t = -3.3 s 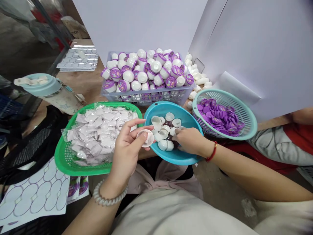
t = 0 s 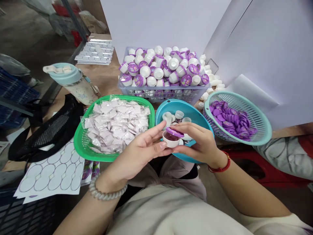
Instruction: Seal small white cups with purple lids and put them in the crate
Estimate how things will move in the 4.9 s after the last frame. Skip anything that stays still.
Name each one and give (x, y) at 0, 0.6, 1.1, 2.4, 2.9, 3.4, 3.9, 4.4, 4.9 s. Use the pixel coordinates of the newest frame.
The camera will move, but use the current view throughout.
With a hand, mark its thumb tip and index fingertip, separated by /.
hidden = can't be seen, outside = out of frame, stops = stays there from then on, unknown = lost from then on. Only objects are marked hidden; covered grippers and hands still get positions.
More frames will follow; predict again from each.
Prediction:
small white cup: (171, 140) (173, 135) (159, 133) hidden hidden hidden hidden hidden hidden
purple lid: (175, 133) (170, 128) (157, 126) hidden hidden hidden hidden hidden hidden
small white cup: hidden hidden hidden hidden hidden hidden (184, 159) (176, 156) (180, 136)
white sachet: hidden hidden hidden hidden hidden (138, 135) (182, 154) (175, 150) (178, 134)
left hand: (172, 142)/(172, 122) (174, 139)/(171, 130) (158, 133)/(159, 127) (107, 145)/(119, 141) (104, 131)/(108, 131) (137, 135)/(132, 132) (188, 155)/(178, 152) (176, 150)/(167, 152) (182, 135)/(182, 130)
right hand: (170, 154)/(169, 132) (178, 142)/(174, 129) (161, 137)/(158, 129) (158, 43)/(162, 49) (174, 109)/(169, 103) (180, 128)/(176, 123) (192, 143)/(189, 134) unknown

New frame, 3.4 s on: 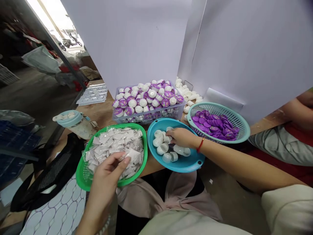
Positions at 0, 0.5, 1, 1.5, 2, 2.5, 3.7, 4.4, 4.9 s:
small white cup: hidden (171, 170) (165, 169) (166, 150) (172, 151) (173, 156) (165, 161) (159, 170) (162, 173)
purple lid: hidden hidden hidden hidden hidden hidden (173, 158) (163, 163) (162, 167)
white sachet: (131, 157) (170, 165) (164, 163) (164, 148) (173, 148) (175, 154) (167, 152) hidden hidden
dark foil sachet: hidden hidden hidden (167, 147) (170, 153) (173, 157) (167, 160) (161, 167) hidden
left hand: (129, 157)/(127, 155) (172, 164)/(168, 164) (165, 163)/(158, 166) (168, 149)/(166, 144) (171, 144)/(169, 141) (173, 150)/(172, 152) (172, 167)/(166, 159) (168, 173)/(161, 164) (177, 178)/(157, 158)
right hand: (172, 142)/(167, 139) (178, 154)/(174, 147) unknown

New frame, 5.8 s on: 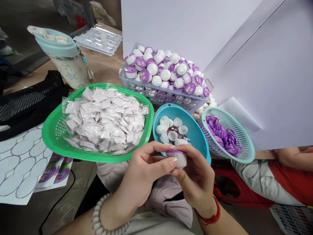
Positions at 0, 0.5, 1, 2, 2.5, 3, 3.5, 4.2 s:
small white cup: (177, 160) (170, 157) (193, 73) hidden hidden hidden hidden hidden
purple lid: (175, 152) (169, 149) hidden hidden hidden hidden hidden hidden
small white cup: hidden hidden hidden hidden hidden hidden (177, 140) (162, 158)
white sachet: hidden hidden hidden hidden (95, 120) (141, 130) (174, 138) (162, 156)
left hand: (183, 161)/(173, 152) (174, 156)/(169, 148) (96, 136)/(103, 128) (86, 134)/(103, 129) (98, 124)/(100, 123) (148, 130)/(146, 125) (183, 137)/(176, 138) (169, 150)/(165, 148)
right hand: (173, 169)/(177, 151) (167, 168)/(168, 147) (194, 73)/(193, 67) (180, 82)/(180, 77) unknown

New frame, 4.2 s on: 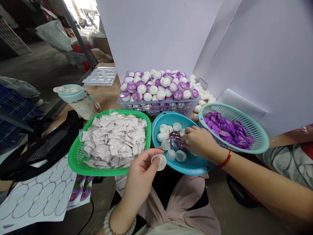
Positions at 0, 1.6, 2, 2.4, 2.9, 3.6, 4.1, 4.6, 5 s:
small white cup: (159, 163) (157, 161) (161, 164) (160, 170) (153, 170) (137, 165) (170, 73) (135, 69) hidden
purple lid: hidden (214, 128) (167, 165) (162, 164) (150, 162) (135, 158) hidden hidden hidden
dark foil sachet: (180, 140) (157, 160) hidden hidden hidden hidden hidden hidden hidden
left hand: (163, 155)/(161, 154) (162, 152)/(157, 154) (168, 157)/(164, 156) (161, 170)/(159, 149) (147, 168)/(144, 165) (134, 165)/(136, 162) (105, 157)/(118, 149) (116, 161)/(118, 156) (117, 146)/(116, 142)
right hand: (184, 145)/(185, 147) (220, 130)/(216, 125) (170, 164)/(167, 158) (158, 180)/(157, 159) (158, 179)/(152, 156) (138, 172)/(131, 155) (169, 73)/(170, 66) (131, 69)/(132, 67) (124, 70)/(126, 67)

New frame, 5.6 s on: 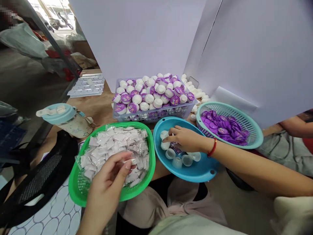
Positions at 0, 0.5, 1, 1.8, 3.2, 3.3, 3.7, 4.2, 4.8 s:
small white cup: hidden (172, 148) (182, 166) (183, 157) (172, 178) (173, 181) (167, 178) (164, 169) (163, 165)
white sachet: (130, 161) (140, 159) (166, 171) (179, 158) (172, 176) (173, 179) (166, 176) (164, 169) hidden
dark foil sachet: hidden hidden hidden hidden hidden hidden hidden (181, 150) (176, 165)
left hand: (131, 163)/(129, 156) (142, 162)/(140, 153) (182, 175)/(174, 157) (163, 194)/(165, 190) (176, 174)/(174, 183) (174, 177)/(174, 186) (170, 174)/(164, 172) (167, 168)/(156, 166) (169, 169)/(163, 155)
right hand: (174, 144)/(164, 143) (176, 151)/(164, 141) (191, 173)/(174, 149) (187, 161)/(179, 144) (171, 187)/(172, 162) (174, 191)/(172, 166) (183, 150)/(176, 148) (180, 153)/(182, 145) (170, 158)/(163, 162)

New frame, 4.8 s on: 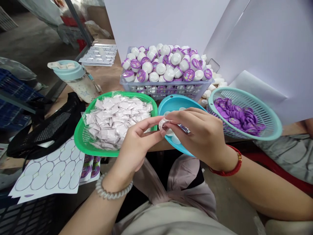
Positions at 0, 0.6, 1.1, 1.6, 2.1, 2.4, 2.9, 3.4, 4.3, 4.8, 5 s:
small white cup: (165, 126) (170, 129) (172, 135) (177, 138) (176, 144) (174, 146) (175, 143) (178, 143) hidden hidden hidden
purple lid: hidden hidden hidden hidden (182, 136) (174, 138) (175, 135) (174, 135) hidden hidden hidden
dark foil sachet: (179, 127) (170, 127) (172, 133) (178, 136) (177, 140) hidden hidden hidden hidden hidden hidden
left hand: (170, 130)/(166, 118) (172, 128)/(165, 127) (173, 133)/(166, 134) (180, 148)/(173, 138) (181, 149)/(175, 139) (179, 149)/(160, 133) (173, 143)/(170, 135) (175, 147)/(171, 139) unknown
right hand: (173, 120)/(165, 124) (201, 121)/(199, 102) (237, 119)/(232, 114) unknown

